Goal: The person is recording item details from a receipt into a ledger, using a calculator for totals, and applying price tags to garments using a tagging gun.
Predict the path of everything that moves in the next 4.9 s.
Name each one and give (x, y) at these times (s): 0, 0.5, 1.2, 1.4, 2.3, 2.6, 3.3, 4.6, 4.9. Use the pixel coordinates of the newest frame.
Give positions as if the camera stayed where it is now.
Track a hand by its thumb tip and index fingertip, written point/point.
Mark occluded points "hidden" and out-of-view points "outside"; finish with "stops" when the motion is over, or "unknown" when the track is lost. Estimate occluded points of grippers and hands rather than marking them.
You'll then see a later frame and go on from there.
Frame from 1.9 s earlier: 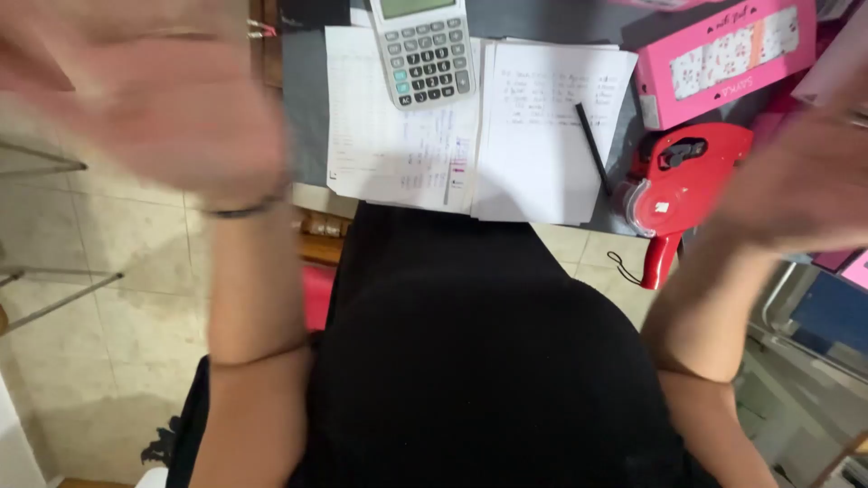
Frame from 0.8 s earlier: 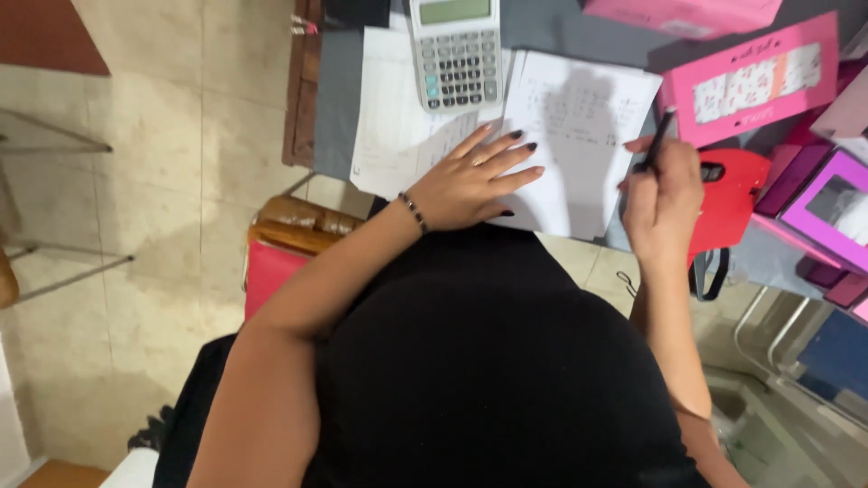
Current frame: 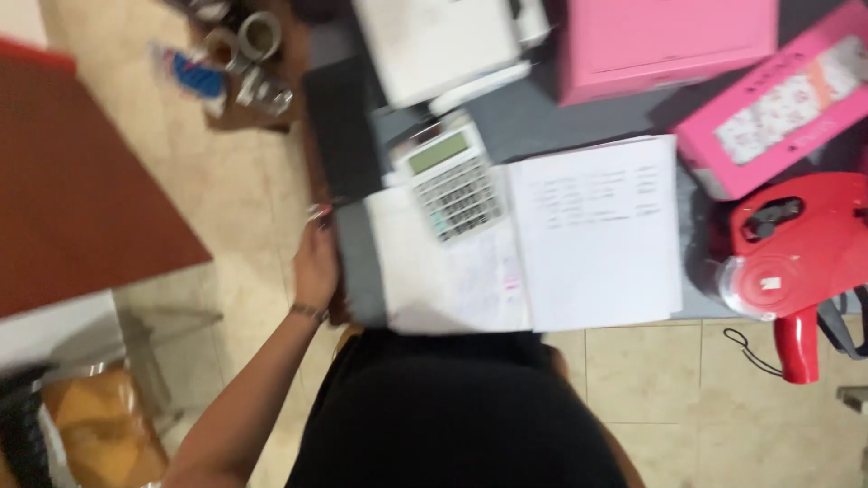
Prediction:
black pen: hidden hidden hidden hidden hidden (704, 434) (578, 321) (580, 313) (582, 312)
left hand: (325, 221)/(324, 209) (322, 214)/(320, 213) (326, 214)/(325, 214) (321, 211)/(312, 202) (312, 253)/(283, 222) (384, 238)/(342, 172) (444, 255)/(395, 158) (435, 242)/(400, 149) (435, 235)/(405, 160)
right hand: (602, 321)/(588, 317) (606, 298)/(594, 295) (598, 288)/(589, 289) (597, 275)/(589, 276) (613, 312)/(597, 310) (745, 441)/(683, 421) (552, 328)/(554, 285) (546, 316)/(554, 279) (547, 316)/(555, 279)

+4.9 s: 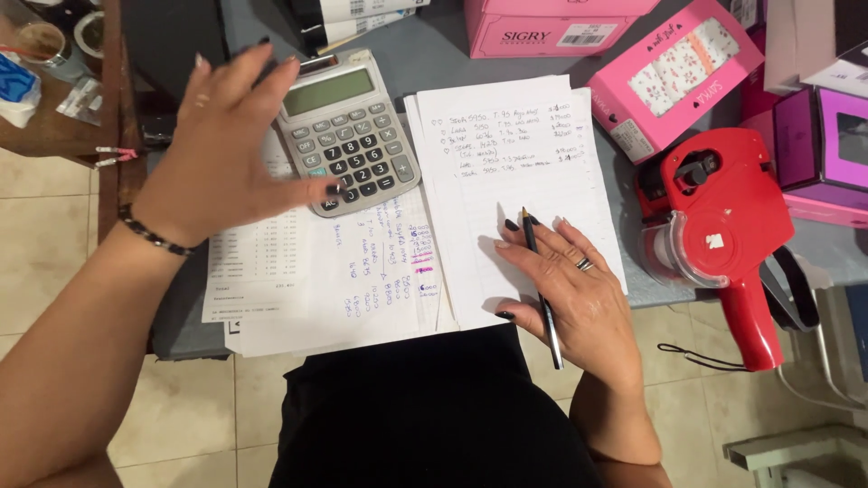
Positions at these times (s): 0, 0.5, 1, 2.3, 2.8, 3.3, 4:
black pen: (541, 287) (542, 294) (701, 328) (628, 227) stops
red price tagging gun: (716, 217) (716, 217) (716, 217) (743, 225) outside (692, 433) (671, 410)
pink Sigry box: (556, 24) (556, 24) hidden hidden (576, 104) hidden hidden
left hand: (331, 185)/(295, 64) (501, 30)/outside unknown
right hand: (491, 307)/(501, 246) (497, 318)/(503, 258) (652, 305)/(644, 255) (747, 350)/(827, 267) (659, 424)/(668, 375) outside/(784, 436) (738, 446)/(729, 411)

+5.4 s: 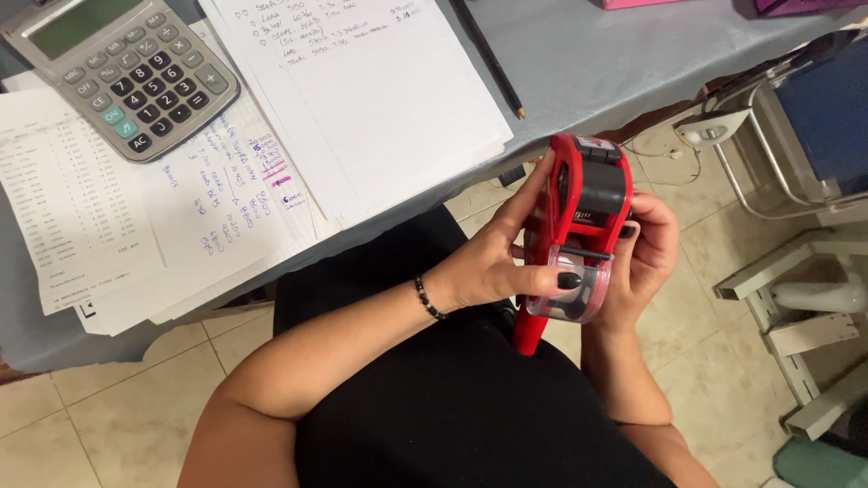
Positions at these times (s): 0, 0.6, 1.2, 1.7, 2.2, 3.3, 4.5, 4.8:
red price tagging gun: (579, 230) (576, 228) (575, 228) (576, 227) (576, 227) (578, 226) (704, 181) (726, 228)
small white price label: hidden hidden hidden hidden hidden hidden (715, 40) (753, 119)
left hand: (564, 278)/(555, 149) (561, 275)/(552, 148) (559, 275)/(551, 150) (561, 275)/(551, 149) (559, 273)/(551, 148) (561, 273)/(551, 149) (659, 362)/(640, 93) (635, 380)/(608, 106)
right hand: (634, 224)/(624, 206) (635, 217)/(620, 216) (636, 223)/(622, 207) (640, 231)/(623, 203) (632, 223)/(631, 198) (631, 224)/(628, 200) (640, 246)/(666, 190) (634, 235)/(674, 183)

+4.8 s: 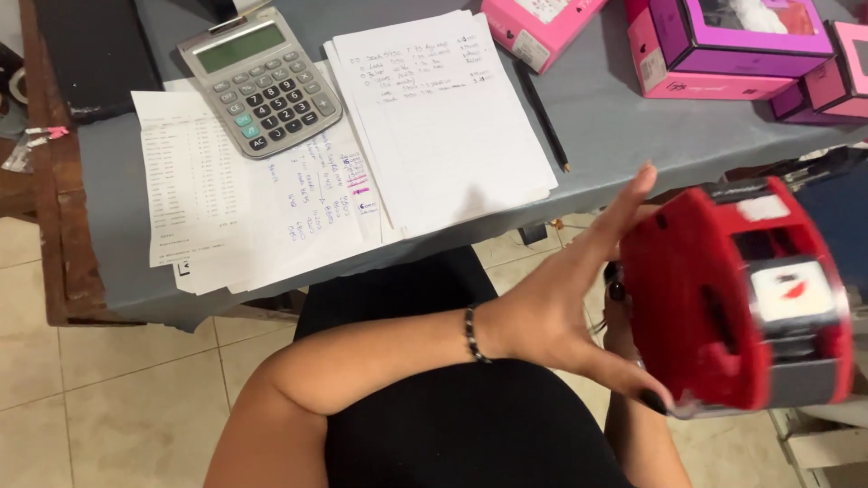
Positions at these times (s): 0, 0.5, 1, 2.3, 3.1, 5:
red price tagging gun: (735, 298) (698, 224) (624, 118) (613, 125) stops
small white price label: (762, 207) (552, 172) (418, 191) hidden hidden hidden
left hand: (648, 388)/(643, 167) (451, 159)/(574, 155) (340, 151)/(452, 178) outside outside unknown
right hand: (650, 294)/(690, 254) (664, 281)/(694, 234) (652, 189)/(697, 125) outside outside unknown

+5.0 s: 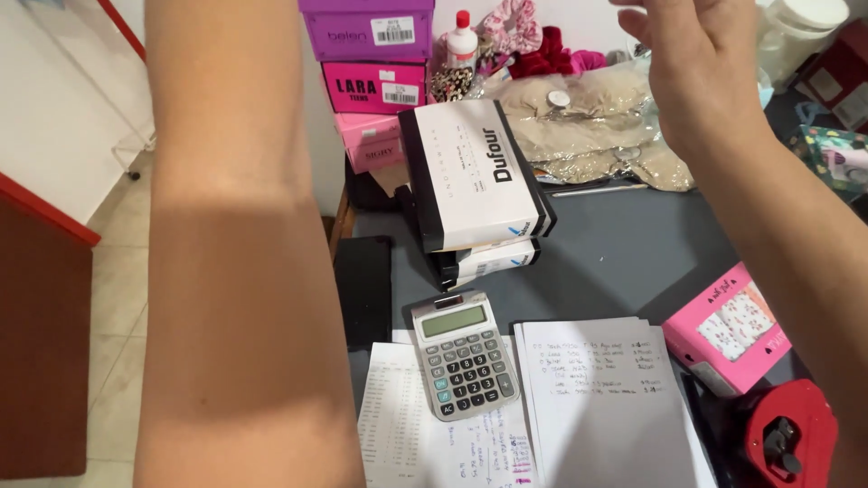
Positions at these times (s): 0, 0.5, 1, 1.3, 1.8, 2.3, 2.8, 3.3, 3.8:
pink Sayka window box: (730, 329) (730, 329) (730, 329) (730, 329) (730, 329) (730, 329) (753, 321) (723, 284) (742, 271)
right hand: outside (553, 113)/(551, 89) outside outside outside outside outside/(827, 304) (808, 300)/(792, 295) (822, 325)/(809, 281)

